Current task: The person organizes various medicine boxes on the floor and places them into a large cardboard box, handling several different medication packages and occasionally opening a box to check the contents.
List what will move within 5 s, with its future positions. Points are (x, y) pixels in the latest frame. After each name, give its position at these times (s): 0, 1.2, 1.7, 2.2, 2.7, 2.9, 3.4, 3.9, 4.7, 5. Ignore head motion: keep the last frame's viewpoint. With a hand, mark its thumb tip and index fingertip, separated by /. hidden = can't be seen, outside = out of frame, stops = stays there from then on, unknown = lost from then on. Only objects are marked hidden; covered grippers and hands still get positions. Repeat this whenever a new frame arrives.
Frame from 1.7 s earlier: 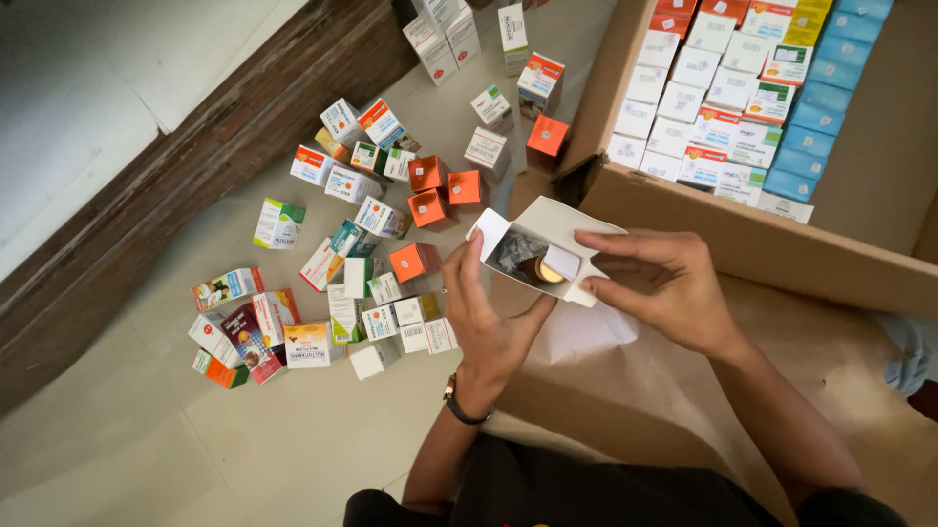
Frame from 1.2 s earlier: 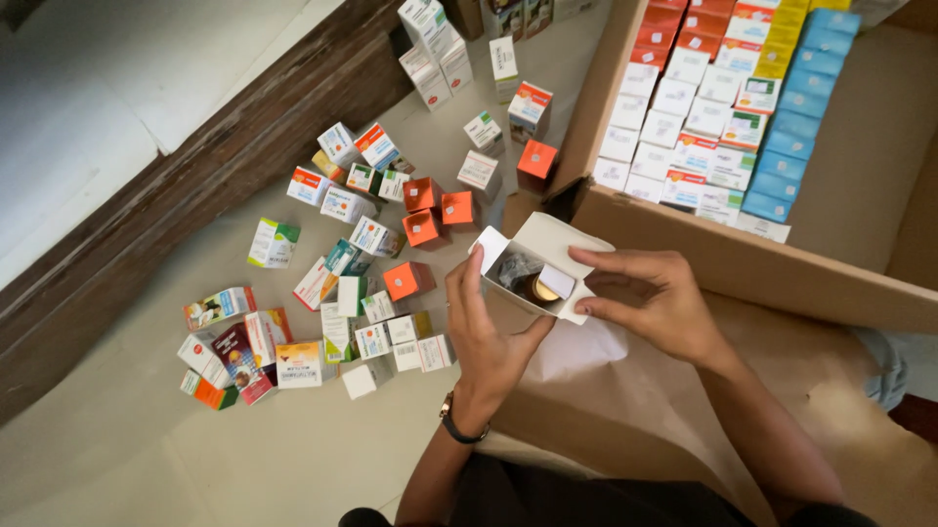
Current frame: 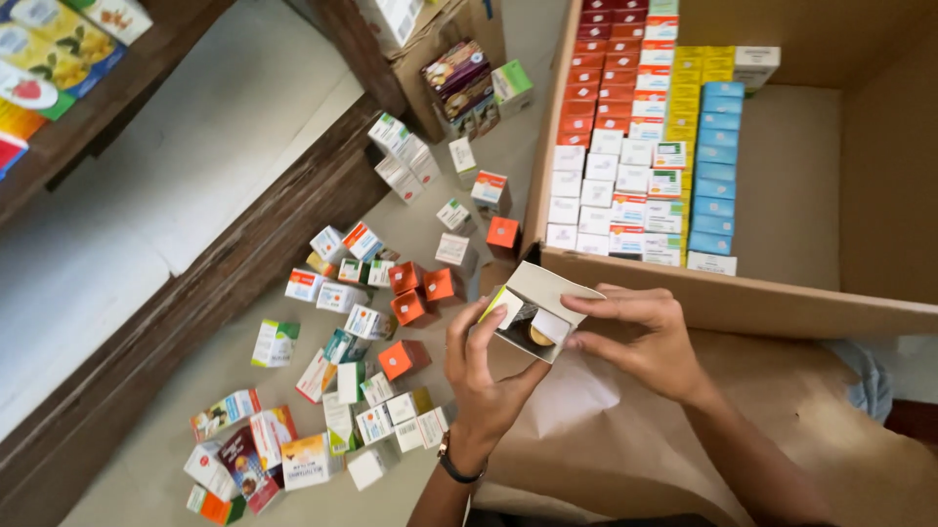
white and green Nystatin box: (533, 316) (540, 309) (544, 311) (541, 314) (543, 318) (549, 316) (563, 313) (573, 316) (629, 268) (725, 182)
left hand: (548, 350)/(499, 309) (569, 340)/(534, 290) (571, 338)/(528, 285) (577, 348)/(517, 270) (500, 292)/(527, 256) (505, 285)/(542, 255) (536, 323)/(519, 259) (535, 319)/(572, 286) (614, 267)/(598, 222) (718, 175)/(714, 137)
right hand: (572, 344)/(568, 298) (580, 313)/(575, 296) (577, 327)/(556, 300) (577, 347)/(559, 315) (559, 386)/(599, 254) (561, 368)/(611, 255) (574, 362)/(668, 269) (573, 380)/(670, 257) (647, 287)/(664, 219) (749, 193)/(772, 128)

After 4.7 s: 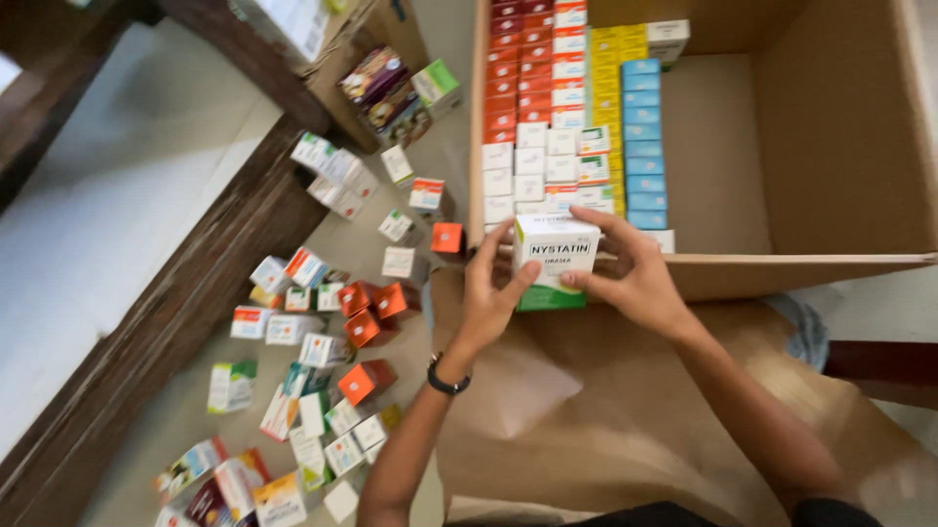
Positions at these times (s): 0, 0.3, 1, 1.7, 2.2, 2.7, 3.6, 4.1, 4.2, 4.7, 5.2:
white and green Nystatin box: (554, 262) (635, 159) (666, 67) (663, 58) (660, 69) (638, 30) hidden hidden hidden hidden hidden
left hand: (536, 266)/(517, 222) (622, 156)/(613, 119) (643, 64)/(650, 42) (647, 37)/(648, 35) (640, 65)/(640, 68) (490, 35)/(474, 43) outside (255, 471)/(236, 464) (269, 506)/(253, 500) (320, 515)/(282, 515) (321, 514)/(263, 523)
right hand: (569, 280)/(573, 211) (653, 169)/(663, 103) (685, 76)/(690, 44) (665, 66)/(682, 57) (665, 90)/(675, 69) (654, 80)/(657, 43) (448, 324)/(430, 308) (397, 446)/(379, 436) (397, 457)/(381, 448) (402, 454)/(390, 448) (401, 454)/(390, 448)

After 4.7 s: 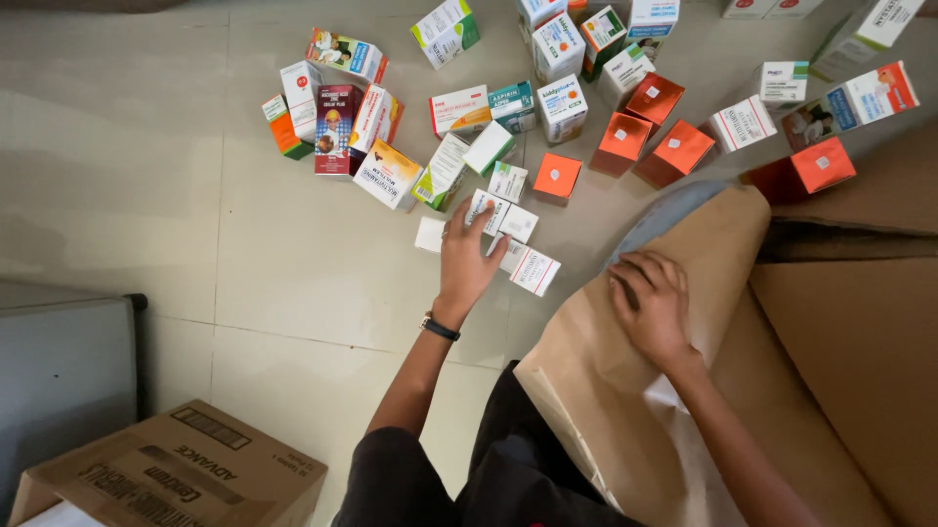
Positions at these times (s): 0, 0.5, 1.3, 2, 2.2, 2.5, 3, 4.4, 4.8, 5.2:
Kiddypluz-C box: (488, 212) (488, 212) (601, 258) (783, 256) (801, 273) (799, 282) (807, 296) (615, 220) (622, 205) (622, 205)
orange Ceelin ascorbic acid box: (557, 177) (557, 177) (557, 177) (557, 177) (557, 177) (557, 177) (557, 177) (585, 168) (571, 151) (697, 224)
left hand: (507, 238)/(491, 206) (502, 235)/(468, 192) (588, 235)/(541, 156) (737, 252)/(769, 238) (754, 262)/(789, 270) (786, 333)/(795, 250) (809, 351)/(810, 259) (585, 201)/(595, 135) (598, 180)/(600, 119) (761, 201)/(770, 116)
right hand: (615, 283)/(615, 268) (613, 281)/(613, 267) (596, 316)/(628, 232) (855, 315)/(871, 264) (910, 333)/(917, 276) (838, 339)/(878, 278) (885, 322)/(873, 278) (629, 244)/(640, 197) (670, 242)/(703, 187) (701, 323)/(792, 218)

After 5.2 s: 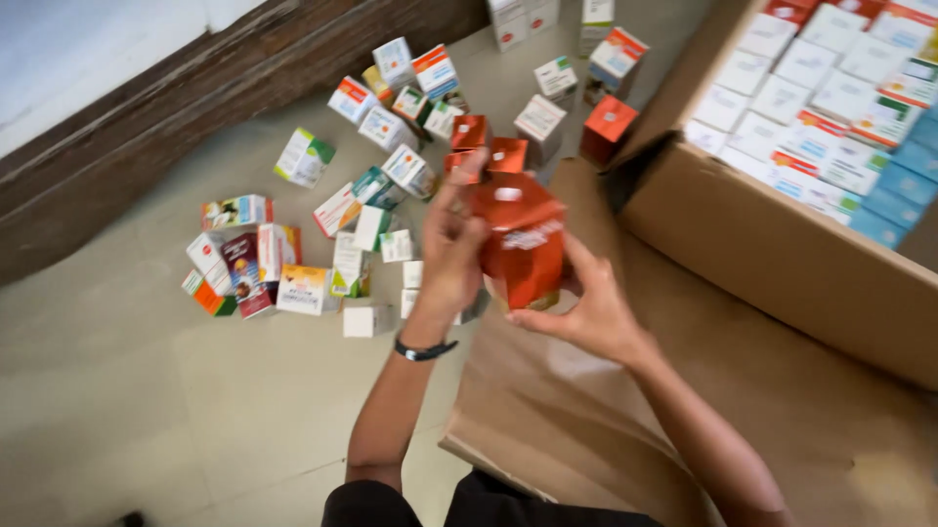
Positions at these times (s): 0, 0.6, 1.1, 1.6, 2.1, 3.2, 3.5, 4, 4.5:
orange Ceelin ascorbic acid box: (520, 242) (622, 217) (657, 276) (655, 292) (643, 289) (636, 301) (633, 311) (632, 291) (658, 298)
left hand: (487, 219)/(475, 157) (620, 265)/(619, 203) (663, 314)/(664, 234) (642, 319)/(676, 253) (634, 320)/(677, 252) (629, 327)/(669, 260) (659, 344)/(687, 258) (645, 315)/(672, 242) (665, 320)/(693, 257)
right hand: (517, 324)/(541, 216) (665, 262)/(670, 218) (766, 286)/(767, 230) (741, 327)/(751, 252) (717, 330)/(728, 273) (780, 320)/(761, 299) (776, 336)/(792, 322) (755, 311)/(715, 302) (762, 295)/(771, 295)

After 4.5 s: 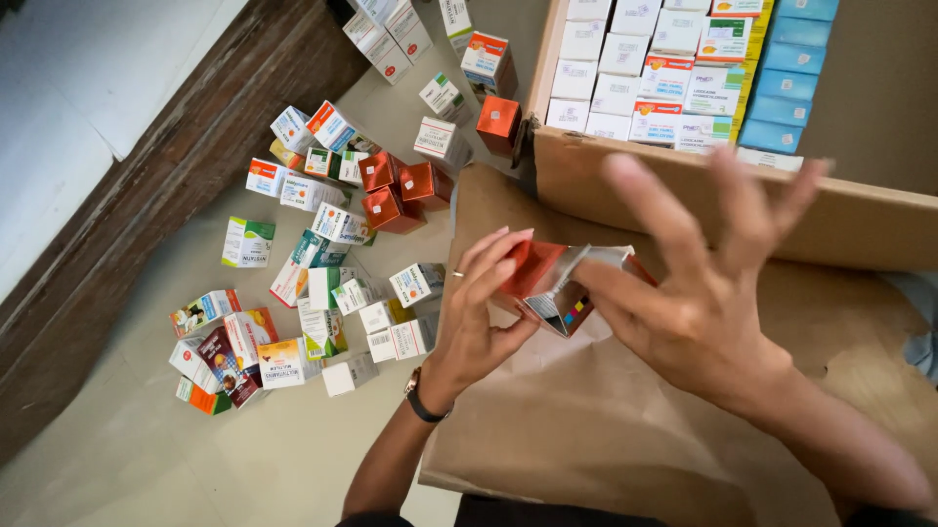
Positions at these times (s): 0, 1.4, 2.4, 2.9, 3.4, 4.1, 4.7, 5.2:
orange Ceelin ascorbic acid box: (548, 285) (571, 288) (539, 279) (552, 271) (570, 277) (553, 261) (553, 263) (565, 267)
left hand: (547, 310)/(512, 258) (561, 320)/(569, 298) (536, 289)/(534, 298) (554, 304)/(534, 255) (575, 314)/(559, 274) (548, 293)/(532, 235) (558, 298)/(531, 231) (567, 305)/(533, 230)
right hand: (587, 270)/(591, 268) (649, 312)/(616, 311) (612, 344)/(612, 246) (616, 326)/(616, 227) (611, 282)/(622, 217) (577, 288)/(583, 247) (572, 292)/(564, 262) (560, 301)/(558, 262)

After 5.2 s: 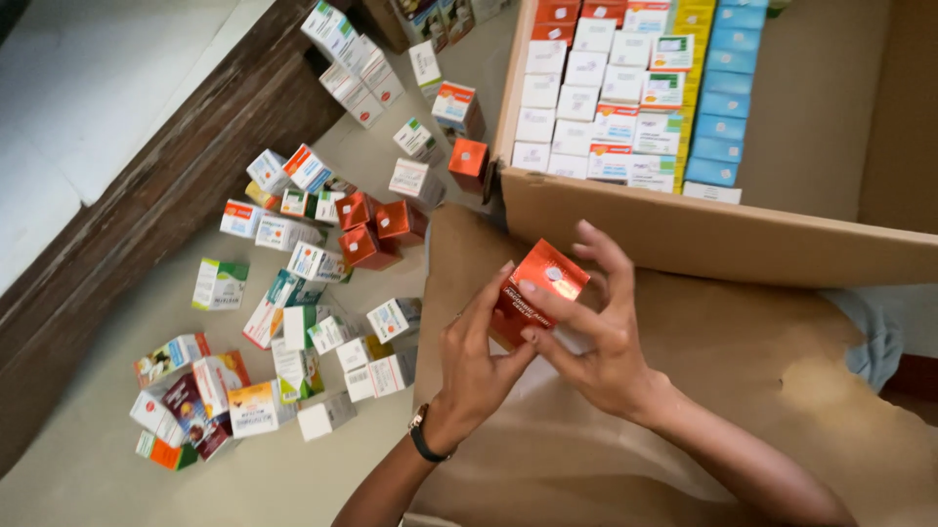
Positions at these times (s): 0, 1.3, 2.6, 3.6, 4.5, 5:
orange Ceelin ascorbic acid box: (536, 296) (645, 273) outside outside outside hidden
left hand: (542, 332)/(506, 263) (623, 345)/(600, 287) (837, 9)/outside outside unknown
right hand: (533, 327)/(529, 290) (704, 254)/(663, 218) (828, 12)/outside outside outside (571, 318)/(562, 293)

